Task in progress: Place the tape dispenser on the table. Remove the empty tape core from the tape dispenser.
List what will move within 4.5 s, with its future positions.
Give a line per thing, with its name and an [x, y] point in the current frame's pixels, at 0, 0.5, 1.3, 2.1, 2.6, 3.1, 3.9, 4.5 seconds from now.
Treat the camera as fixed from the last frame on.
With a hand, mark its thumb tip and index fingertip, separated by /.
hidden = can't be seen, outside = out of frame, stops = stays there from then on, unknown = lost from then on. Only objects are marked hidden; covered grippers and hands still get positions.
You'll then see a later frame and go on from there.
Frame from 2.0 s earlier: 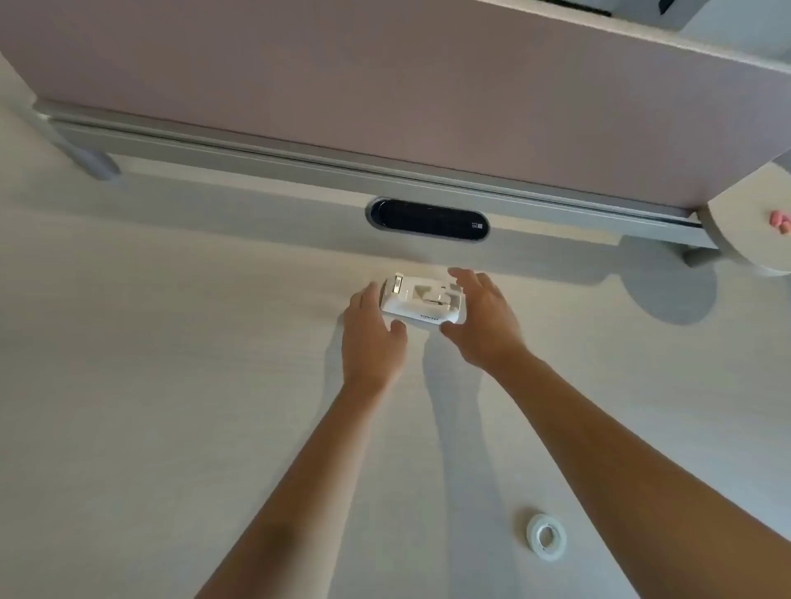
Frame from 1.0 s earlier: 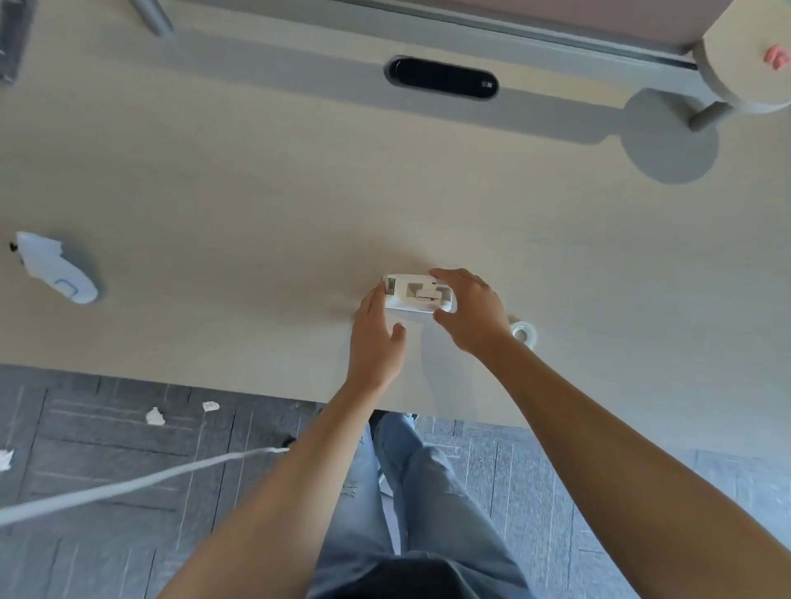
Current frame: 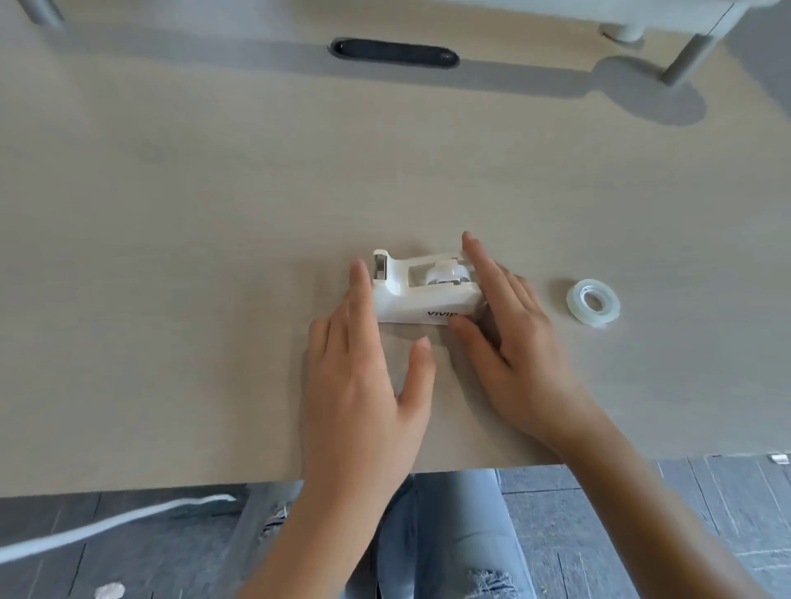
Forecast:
empty white tape ring: [446, 273] [446, 273] [449, 267] [521, 228] [538, 278] [548, 285] [590, 336] [612, 372]
small white square spindle core: [447, 279] hidden hidden [521, 232] [540, 281] [553, 288] [622, 348] [703, 330]
left hand: [415, 336]/[357, 267] [422, 365]/[409, 290] [424, 357]/[404, 287] [528, 253]/[510, 220] [526, 294]/[548, 289] [542, 301]/[556, 310] [604, 353]/[613, 349] [626, 372]/[635, 366]
right hand: [462, 320]/[472, 241] [490, 335]/[473, 278] [469, 273]/[463, 275] [561, 226]/[544, 243] [596, 306]/[547, 281] [599, 308]/[549, 295] [627, 380]/[639, 343] [727, 353]/[728, 334]

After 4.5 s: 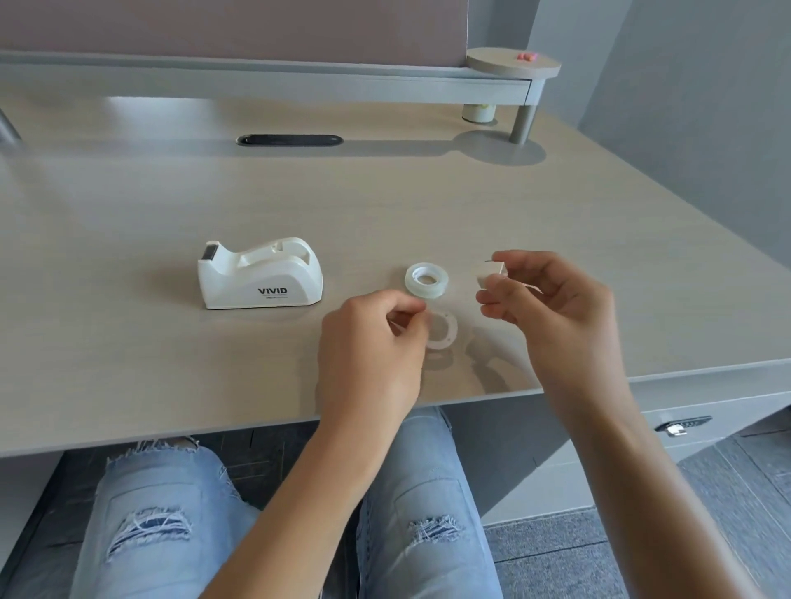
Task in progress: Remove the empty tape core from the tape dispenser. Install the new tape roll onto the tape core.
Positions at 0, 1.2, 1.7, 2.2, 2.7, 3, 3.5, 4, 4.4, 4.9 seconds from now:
roll of clear tape: [426, 279] [422, 270] [411, 231] [383, 233] [351, 224] [351, 218] [357, 222] [360, 222] [359, 224] [337, 223]
small white square spindle core: [492, 273] [493, 248] [445, 237] [402, 233] [370, 218] [361, 215] [371, 219] [373, 220] [374, 226] [352, 228]
left hand: [423, 311]/[430, 304] [414, 287]/[418, 276] [391, 229]/[416, 239] [372, 249]/[390, 233] [341, 237]/[355, 213] [343, 232]/[354, 209] [350, 234]/[362, 207] [353, 233]/[369, 205] [353, 236]/[369, 204] [335, 236]/[353, 208]
right hand: [497, 279]/[496, 264] [498, 259]/[498, 241] [456, 248]/[456, 215] [404, 250]/[412, 218] [388, 226]/[383, 199] [375, 232]/[372, 199] [385, 229]/[378, 206] [392, 235]/[380, 203] [391, 236]/[378, 207] [375, 233]/[363, 210]

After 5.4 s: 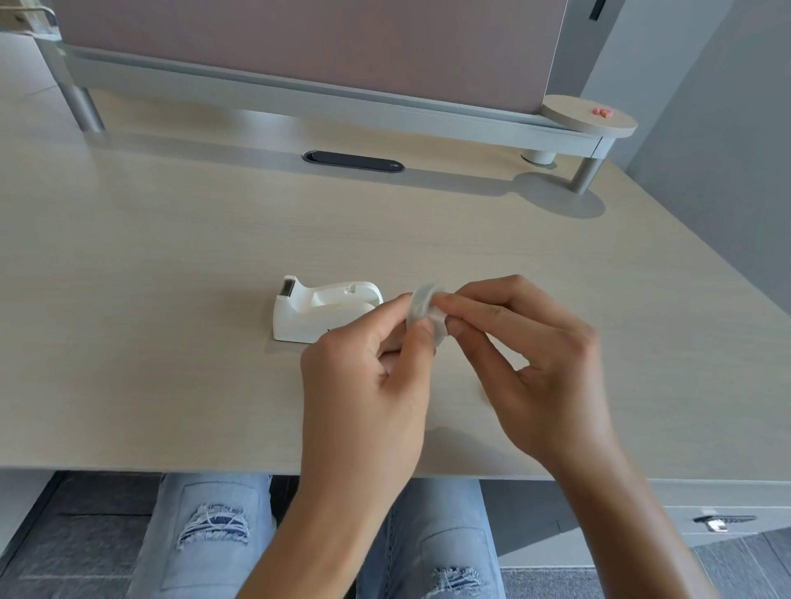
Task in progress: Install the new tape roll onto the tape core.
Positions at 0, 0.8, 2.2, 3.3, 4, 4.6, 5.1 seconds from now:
roll of clear tape: [426, 314] [443, 295] [447, 313] [437, 294] [430, 314] [400, 320] [378, 322]
small white square spindle core: [440, 316] [454, 298] [450, 317] [448, 297] [428, 315] [397, 320] [376, 322]
left hand: [433, 317]/[458, 319] [423, 312]/[450, 281] [439, 316]/[445, 303] [395, 316]/[425, 304] [407, 322]/[406, 301] [377, 331]/[371, 308] [358, 331]/[356, 311]
right hand: [464, 316]/[449, 294] [472, 308]/[466, 277] [468, 322]/[468, 301] [480, 304]/[461, 297] [445, 328]/[439, 308] [414, 330]/[409, 310] [390, 330]/[389, 312]

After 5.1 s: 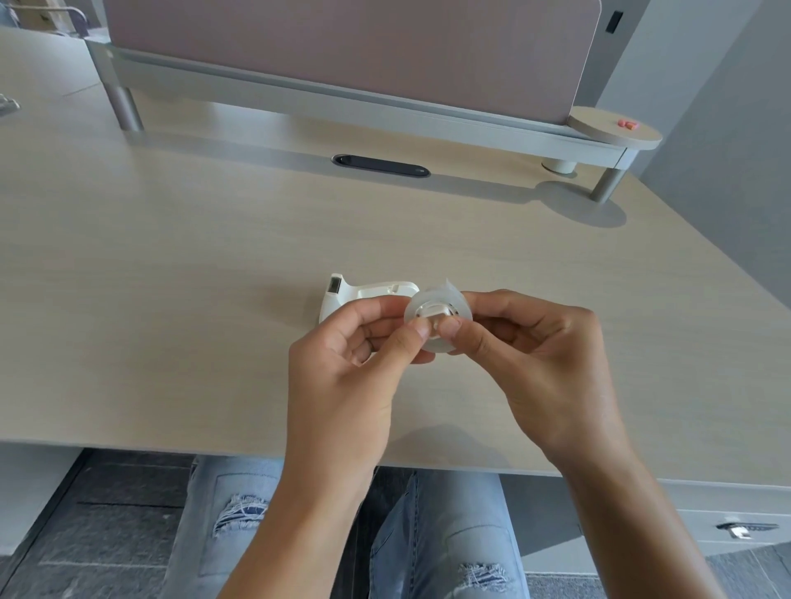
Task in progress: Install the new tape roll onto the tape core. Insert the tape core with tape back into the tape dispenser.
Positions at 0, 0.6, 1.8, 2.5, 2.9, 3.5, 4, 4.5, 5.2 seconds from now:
roll of clear tape: [438, 319] [425, 319] [420, 280] [401, 290] [394, 295] stops
small white square spindle core: [435, 319] [421, 319] [416, 283] [398, 295] [392, 301] stops
left hand: [418, 326]/[414, 307] [407, 325]/[402, 312] [357, 324]/[331, 298] [373, 330]/[332, 291] [372, 328]/[330, 291] [369, 331]/[329, 289] [378, 338]/[328, 284] stops
right hand: [452, 326]/[447, 310] [434, 326]/[433, 310] [423, 282]/[426, 272] [403, 290]/[404, 283] [405, 291]/[393, 282] [399, 294]/[396, 289] [406, 295]/[410, 292] [406, 288]/[408, 278] [401, 297]/[402, 292]

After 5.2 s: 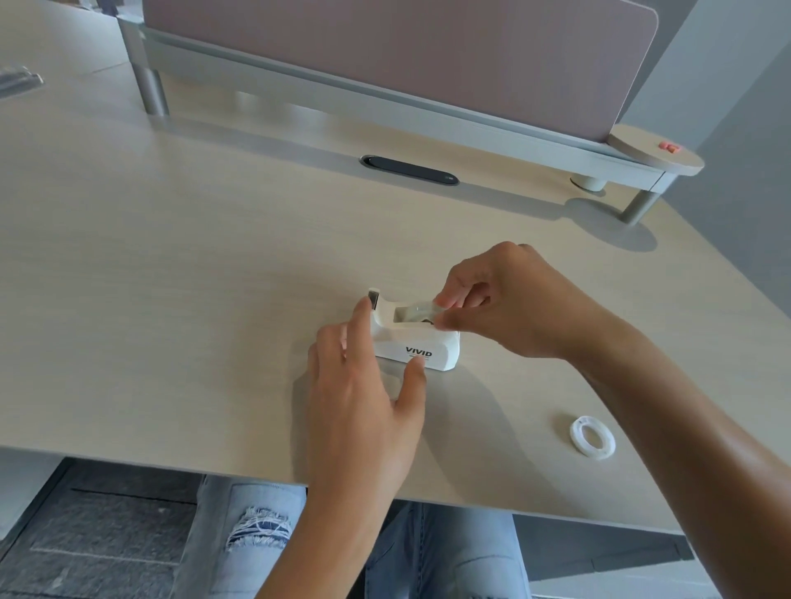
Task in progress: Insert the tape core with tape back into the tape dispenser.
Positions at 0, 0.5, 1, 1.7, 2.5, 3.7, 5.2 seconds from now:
left hand: [416, 360]/[370, 296] [420, 307]/[404, 293] [420, 295]/[432, 302] [380, 288]/[398, 292] [326, 279]/[339, 286] [298, 274]/[311, 278] [332, 326]/[339, 295]
right hand: [440, 319]/[441, 314] [441, 318]/[445, 301] [465, 320]/[446, 299] [418, 342]/[425, 279] [430, 280]/[414, 275] [410, 300]/[415, 287] [367, 288]/[378, 272]

